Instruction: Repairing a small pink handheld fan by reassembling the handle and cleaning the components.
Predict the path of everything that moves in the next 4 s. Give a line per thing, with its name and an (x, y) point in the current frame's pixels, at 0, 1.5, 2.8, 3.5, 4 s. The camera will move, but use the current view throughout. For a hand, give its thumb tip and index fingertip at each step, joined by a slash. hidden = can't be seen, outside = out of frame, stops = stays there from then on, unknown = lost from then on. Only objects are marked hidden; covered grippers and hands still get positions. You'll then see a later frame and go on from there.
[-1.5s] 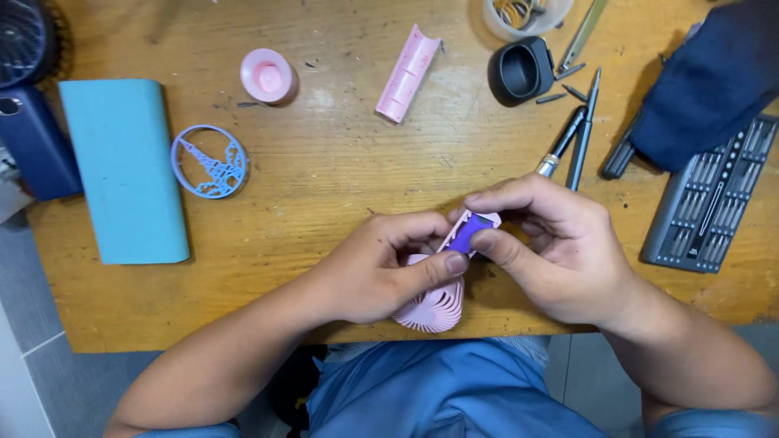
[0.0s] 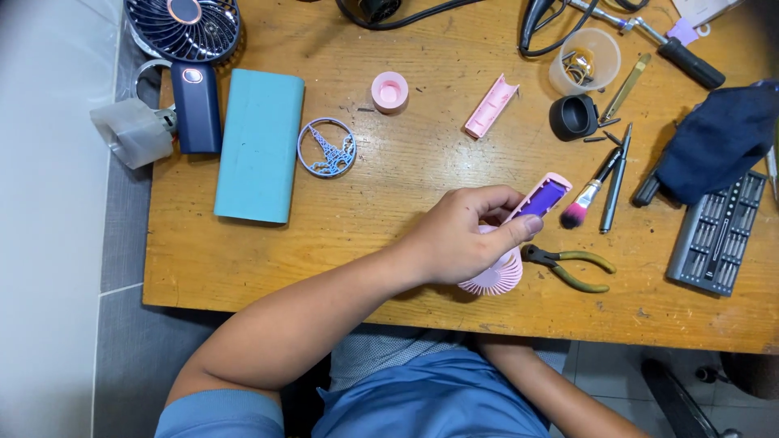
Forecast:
pink handheld fan with exposed purple battery: (500, 265) (487, 225) (406, 211) (426, 206) (426, 206)
pink fan handle cover: (491, 107) (491, 107) (491, 107) (552, 177) (517, 281)
left hand: (530, 224)/(534, 220) (478, 173)/(498, 155) (468, 180)/(448, 183) (473, 163)/(478, 136) (509, 296)/(519, 260)
right hand: (438, 371)/(446, 347) (472, 364)/(484, 360) (512, 119)/(483, 75) (566, 189)/(566, 171) (632, 177)/(645, 161)

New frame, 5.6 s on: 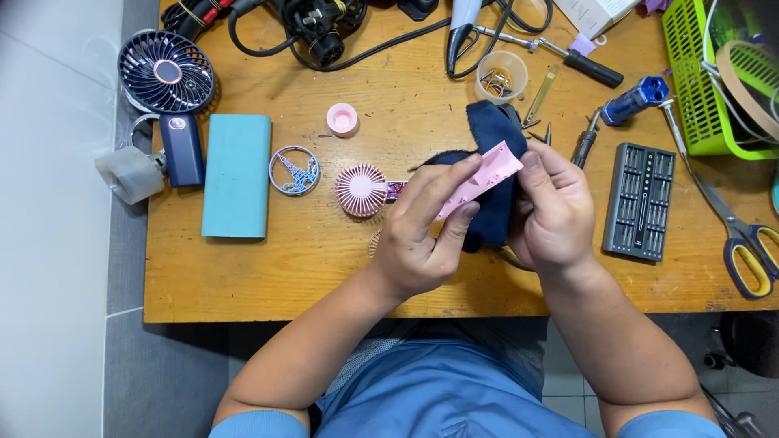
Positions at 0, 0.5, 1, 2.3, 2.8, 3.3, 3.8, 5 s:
pink fan handle cover: (482, 178) (529, 212) (487, 150) (501, 179) (485, 168) (480, 168) (486, 160) (461, 200)
dark navy cleaning cloth: (489, 201) (478, 169) (476, 192) (503, 164) (489, 158) (489, 163) (481, 180) (461, 217)
left hand: (474, 203)/(477, 156) (514, 238)/(526, 187) (457, 173)/(480, 140) (486, 207)/(492, 165) (474, 197)/(483, 152) (465, 199)/(477, 147) (456, 182)/(458, 125) (476, 210)/(481, 169)
right hand: (530, 158)/(508, 143) (506, 154)/(478, 127) (476, 169)/(483, 145) (536, 142)/(512, 164) (494, 153)/(487, 154) (476, 171)/(473, 158) (500, 158)/(477, 146) (470, 203)/(450, 188)

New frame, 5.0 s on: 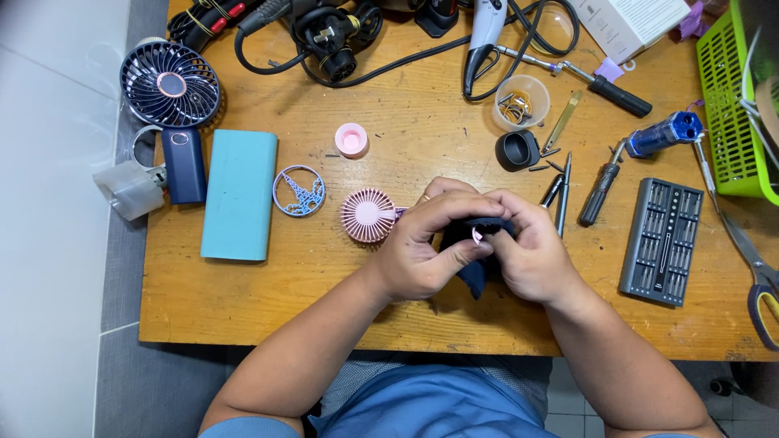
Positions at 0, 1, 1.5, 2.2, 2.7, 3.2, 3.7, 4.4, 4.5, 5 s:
pink fan handle cover: (477, 236) (471, 213) (472, 210) (478, 215) (503, 210) (488, 199) hidden hidden hidden (442, 204)
dark navy cleaning cloth: (475, 249) (483, 247) (483, 239) (483, 246) (495, 217) (496, 209) (482, 208) (470, 216) (469, 220) (472, 222)
left hand: (494, 250)/(500, 208) (489, 228)/(490, 183) (489, 224)/(493, 177) (491, 229)/(503, 191) (475, 211)/(482, 206) (475, 215)/(476, 189) (463, 208)/(476, 200) (451, 194)/(464, 203) (448, 193)/(461, 198) (462, 215)/(463, 203)
right hand: (484, 236)/(465, 220) (479, 218)/(467, 228) (480, 218)/(466, 223) (489, 211)/(476, 232) (509, 191)/(492, 190) (489, 207)/(486, 197) (484, 219)/(482, 242) (484, 221)/(462, 234) (488, 223)/(463, 200) (493, 221)/(472, 207)

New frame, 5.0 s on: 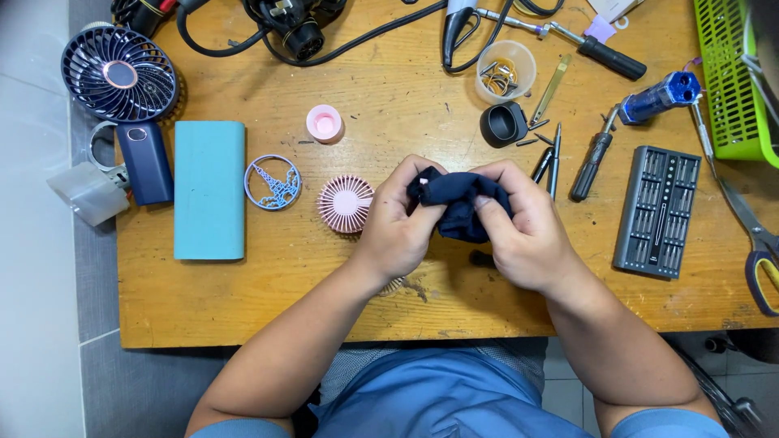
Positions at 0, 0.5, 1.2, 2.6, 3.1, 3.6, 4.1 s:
pink fan handle cover: (425, 183) (431, 195) (427, 198) (424, 206) (421, 205) (418, 203) (428, 208)
dark navy cleaning cloth: (458, 201) (464, 202) (464, 199) (460, 201) (460, 201) (457, 206) (476, 206)
left hand: (447, 193)/(447, 181) (447, 202)/(450, 189) (427, 202)/(452, 178) (445, 212)/(444, 201) (453, 210)/(452, 190) (453, 218)/(446, 201) (445, 222)/(457, 193)
right hand: (481, 199)/(457, 185) (484, 201)/(463, 190) (497, 185)/(473, 167) (488, 197)/(465, 181) (486, 194)/(459, 182) (485, 202)/(458, 186) (490, 204)/(484, 189)

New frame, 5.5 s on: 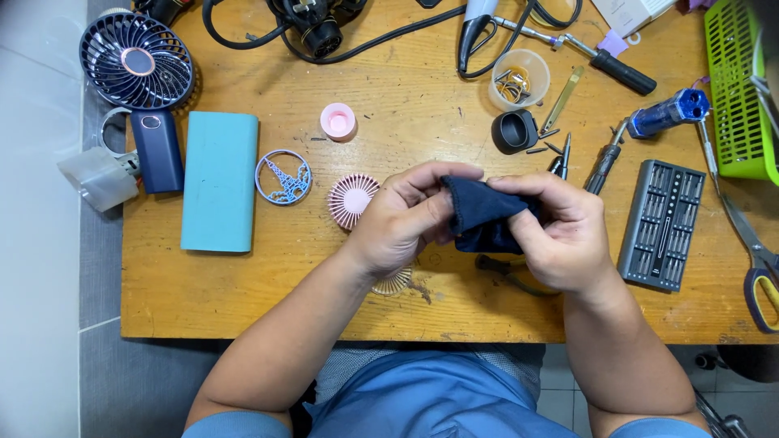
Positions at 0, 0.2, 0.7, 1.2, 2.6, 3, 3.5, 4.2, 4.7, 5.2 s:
pink fan handle cover: hidden hidden hidden hidden hidden (467, 220) (477, 213) (470, 200) (454, 186) (507, 237)
dark navy cleaning cloth: (483, 213) (482, 227) (480, 227) (474, 211) (470, 202) (474, 202) (482, 195) (471, 189) (464, 173) (488, 238)
left hand: (455, 194)/(472, 171) (454, 205)/(471, 187) (467, 209)/(467, 215) (458, 192)/(478, 201) (444, 178)/(452, 192) (470, 193)/(465, 200) (465, 206)/(477, 185) (451, 183)/(445, 196) (427, 168)/(416, 194) (508, 217)/(469, 236)
right hand: (507, 207)/(493, 188) (497, 215)/(483, 196) (486, 216)/(480, 210) (499, 213)/(483, 204) (484, 203)/(472, 202) (488, 208)/(480, 207) (504, 207)/(483, 200) (501, 191)/(478, 184) (511, 173)/(480, 188) (512, 241)/(502, 217)

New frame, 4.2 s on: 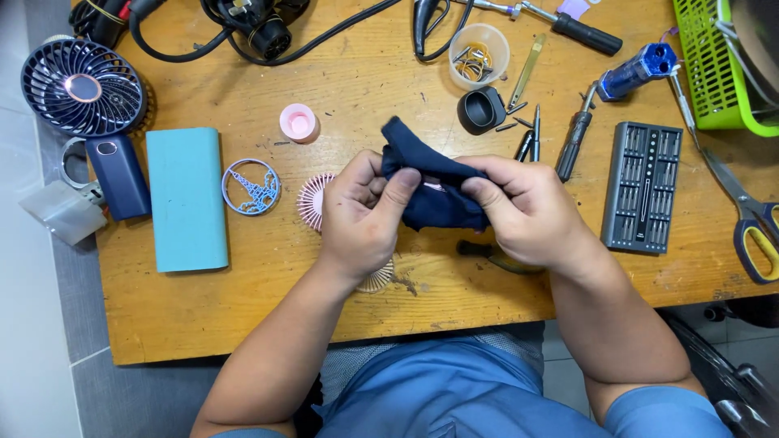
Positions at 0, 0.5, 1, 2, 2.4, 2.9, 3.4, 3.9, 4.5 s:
pink fan handle cover: (433, 185) (414, 173) (477, 218) (489, 185) (417, 181) (434, 190) (440, 181) (457, 205) (455, 201)
dark navy cleaning cloth: (432, 174) (423, 158) (454, 224) (483, 249) stops
black-handled brush with pink bristles: (525, 146) (525, 146) (525, 146) (525, 146) (517, 140) (492, 164) (479, 219) (507, 200) (489, 239)
left hand: (411, 171)/(407, 185) (382, 158)/(376, 187) (473, 199)/(436, 223) (486, 187)/(501, 150) (395, 163)/(419, 127) (422, 175)/(433, 131) (430, 176)/(448, 148) (455, 192)/(470, 184) (448, 193)/(465, 184)
right hand: (465, 172)/(440, 167) (474, 151)/(445, 170) (484, 221)/(472, 198) (512, 189)/(515, 175) (508, 163)/(520, 135) (473, 167)/(497, 153) (458, 217)/(466, 213) (491, 193)/(487, 184) (481, 249)/(477, 234)

